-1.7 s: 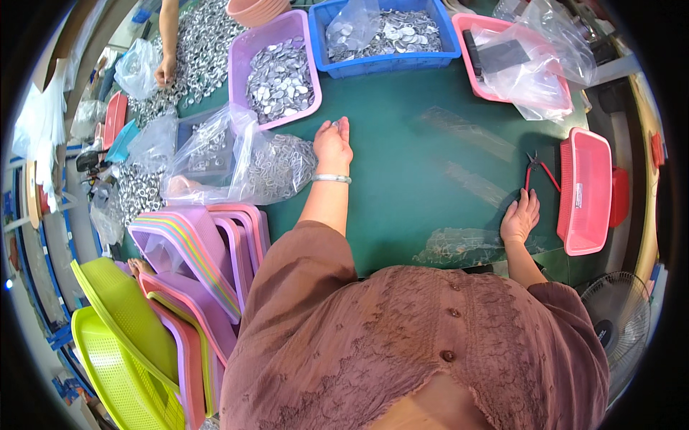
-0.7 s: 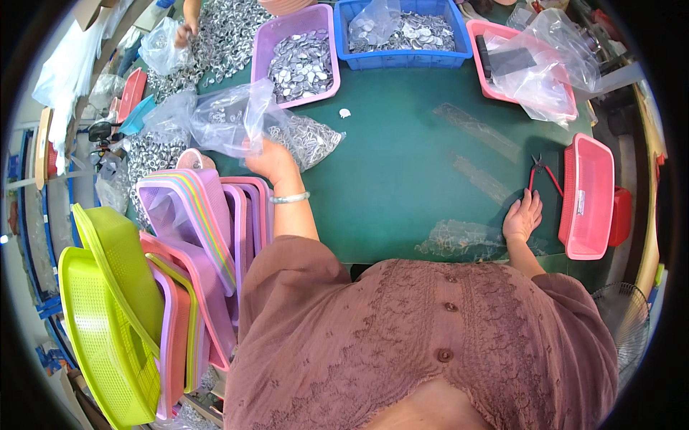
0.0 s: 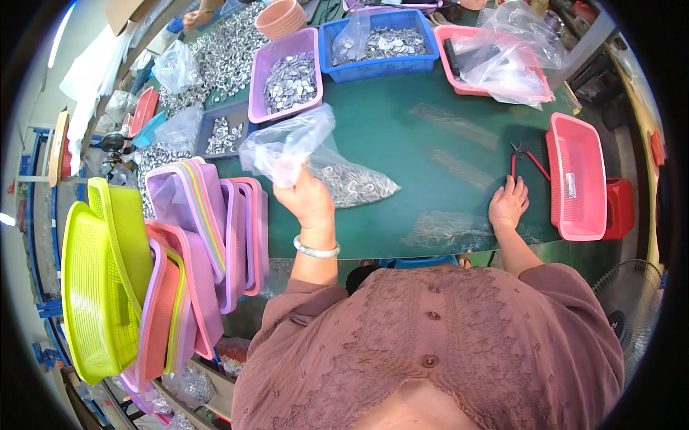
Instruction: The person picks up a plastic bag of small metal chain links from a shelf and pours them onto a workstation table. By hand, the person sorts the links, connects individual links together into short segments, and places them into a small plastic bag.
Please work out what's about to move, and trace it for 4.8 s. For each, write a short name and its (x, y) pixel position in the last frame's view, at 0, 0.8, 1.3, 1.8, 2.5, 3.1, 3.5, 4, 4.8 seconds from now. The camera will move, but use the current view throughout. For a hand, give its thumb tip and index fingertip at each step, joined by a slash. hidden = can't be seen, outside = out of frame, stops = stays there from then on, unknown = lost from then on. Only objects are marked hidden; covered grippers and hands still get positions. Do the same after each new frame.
clear plastic bag: (314, 161) (369, 170) (428, 159) (423, 159) (414, 189) (447, 146) (448, 131) (448, 101) (477, 94)
pile of metal chain links: (353, 186) (343, 219) (425, 195) (424, 199) (397, 252) (421, 208) (409, 201) (411, 206) (410, 234)
left hand: (298, 156)/(300, 151) (405, 165)/(403, 148) (354, 148)/(353, 134) (337, 123)/(322, 107) (385, 188)/(377, 163) (383, 147)/(394, 138) (393, 146)/(414, 140) (417, 154)/(406, 133) (385, 163)/(391, 146)
right hand: (501, 189)/(510, 176) (433, 218)/(437, 205) (458, 199)/(451, 196) (473, 192)/(467, 207) (474, 147)/(478, 166) (452, 20)/(465, 41) outside outside unknown

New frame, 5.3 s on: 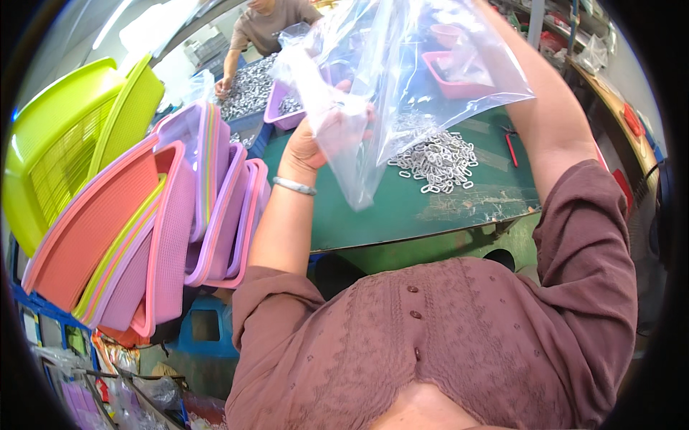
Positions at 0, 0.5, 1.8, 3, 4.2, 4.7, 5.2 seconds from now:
clear plastic bag: (393, 81) (283, 136) (296, 134) (310, 147) (324, 164) (321, 169) (326, 167)
left hand: (330, 109)/(350, 88) (249, 85)/(252, 85) (331, 169)/(311, 157) (308, 152)/(288, 143) (365, 203)/(353, 190) (366, 214)/(348, 192) (370, 212)/(351, 192)
right hand: outside (273, 105)/(264, 102) (331, 160)/(314, 158) (349, 180)/(341, 176) (336, 149)/(330, 142) (340, 145)/(336, 145) (345, 143)/(343, 143)

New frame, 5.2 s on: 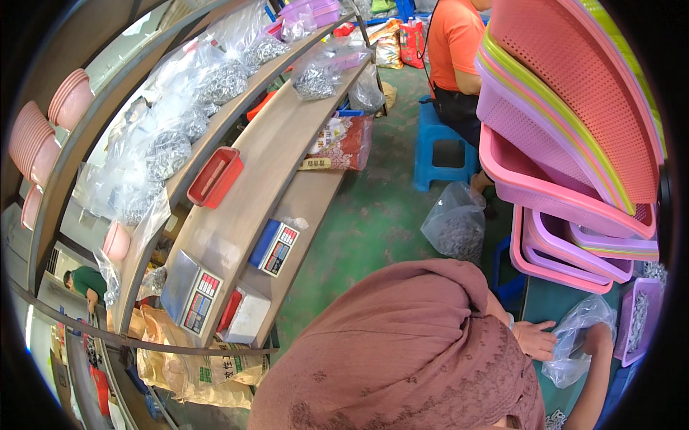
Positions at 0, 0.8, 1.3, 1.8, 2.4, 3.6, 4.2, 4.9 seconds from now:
left hand: (524, 374)/(548, 357) (524, 371)/(555, 365) (524, 372)/(555, 366) (522, 374)/(552, 367) (529, 369)/(553, 365) (521, 356)/(547, 344) (528, 415)/(544, 423) (506, 425)/(513, 427)
right hand: (590, 345)/(590, 341) (556, 429)/(578, 413) outside/(558, 425) outside/(558, 429) outside outside outside outside

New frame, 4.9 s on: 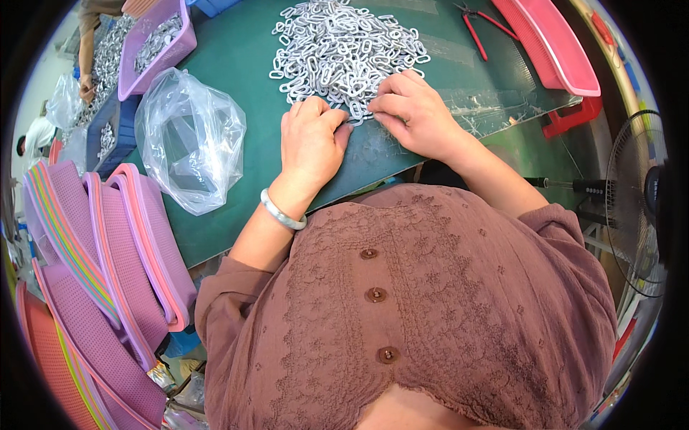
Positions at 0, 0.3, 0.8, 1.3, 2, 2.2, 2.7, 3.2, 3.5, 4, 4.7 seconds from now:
oval metal chain link: (355, 120) (327, 144) hidden hidden hidden hidden hidden hidden hidden hidden hidden
oval metal chain link: hidden (353, 115) (328, 148) (335, 159) (317, 160) (314, 165) (298, 174) stops
oval metal chain link: hidden hidden hidden (351, 114) (341, 125) (334, 153) (329, 158) (308, 164) stops
left hand: (346, 129)/(343, 118) (321, 157)/(314, 144) (314, 164)/(306, 151) (314, 168)/(310, 156) (312, 169)/(312, 156) (307, 175)/(306, 160) (313, 176)/(312, 152) (310, 172)/(310, 159) (300, 169)/(297, 152) (311, 140)/(307, 124) (302, 159)/(304, 145)
right hand: (381, 116)/(374, 109) (372, 131)/(368, 125) (343, 143)/(337, 137) (363, 135)/(360, 133) (358, 127)/(357, 126) (347, 146)/(346, 144) (354, 154)/(340, 148) (337, 112)/(330, 107) (344, 114)/(333, 110) (346, 124)/(348, 120) (374, 134)/(364, 126)

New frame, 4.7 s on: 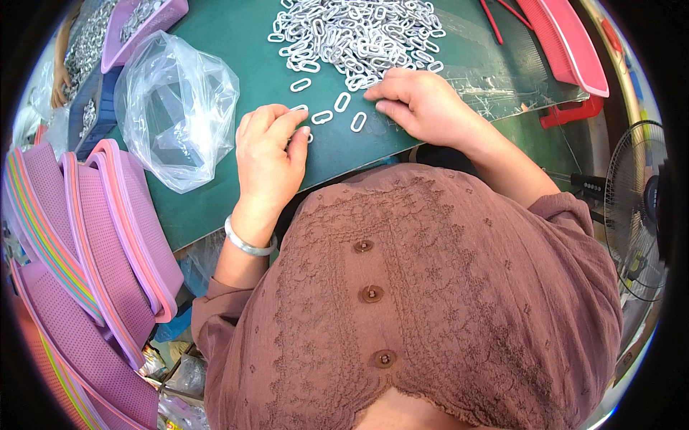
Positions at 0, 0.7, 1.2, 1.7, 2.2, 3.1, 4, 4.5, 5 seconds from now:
oval metal chain link: (342, 102) (342, 102) (342, 102) (342, 102) (342, 102) hidden (328, 111) hidden hidden
oval metal chain link: (358, 121) (358, 121) (358, 121) (358, 121) (358, 121) (358, 121) (358, 121) (336, 132) (323, 141)
left hand: (301, 130)/(304, 114) (290, 117)/(288, 107) (271, 113)/(272, 107) (263, 126)/(277, 110) (269, 131)/(279, 115) (302, 134)/(302, 117) (309, 131)/(299, 109) (328, 155)/(331, 126) (322, 144)/(319, 124)
right hand: (382, 105)/(371, 97) (356, 100)/(353, 97) (373, 91)/(362, 86) (364, 118)/(356, 105) (363, 122)/(356, 105) (333, 121)/(327, 109) (358, 129)/(349, 112) (317, 91)/(317, 85) (327, 92)/(325, 82)

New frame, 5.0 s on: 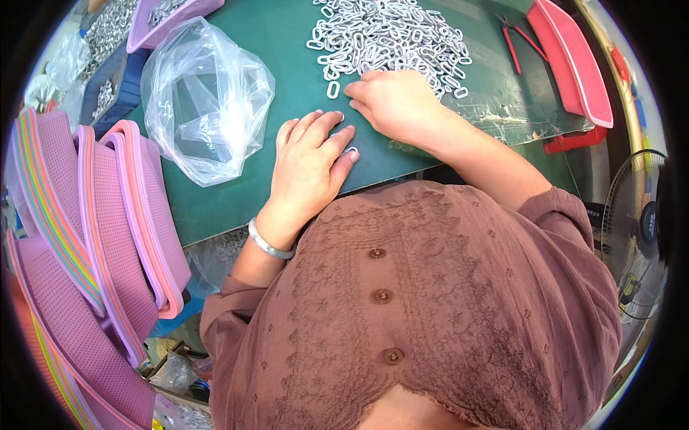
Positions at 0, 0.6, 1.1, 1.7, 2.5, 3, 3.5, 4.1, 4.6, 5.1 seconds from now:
oval metal chain link: (333, 90) (327, 94) (333, 115) (331, 127) (328, 135) hidden hidden hidden hidden hidden
oval metal chain link: hidden hidden hidden hidden (336, 102) (340, 117) (339, 118) (334, 129) stops
oval metal chain link: hidden hidden hidden hidden hidden (345, 80) (330, 91) (326, 103) (335, 91) (329, 90)
left hand: (350, 154)/(350, 134) (325, 156)/(326, 138) (321, 149)/(319, 136) (328, 152)/(327, 128) (310, 144)/(309, 131) (348, 166)/(344, 127) (345, 161)/(341, 132) (333, 154)/(327, 129) stops
right hand: (357, 105)/(356, 94) (336, 97)/(342, 92) (348, 99)/(345, 97) (358, 92)/(344, 86) (352, 97)/(353, 98) (371, 82)/(363, 75) (346, 87)/(332, 77) (361, 98)/(349, 91) (363, 87)/(347, 79) (345, 82)/(340, 79)

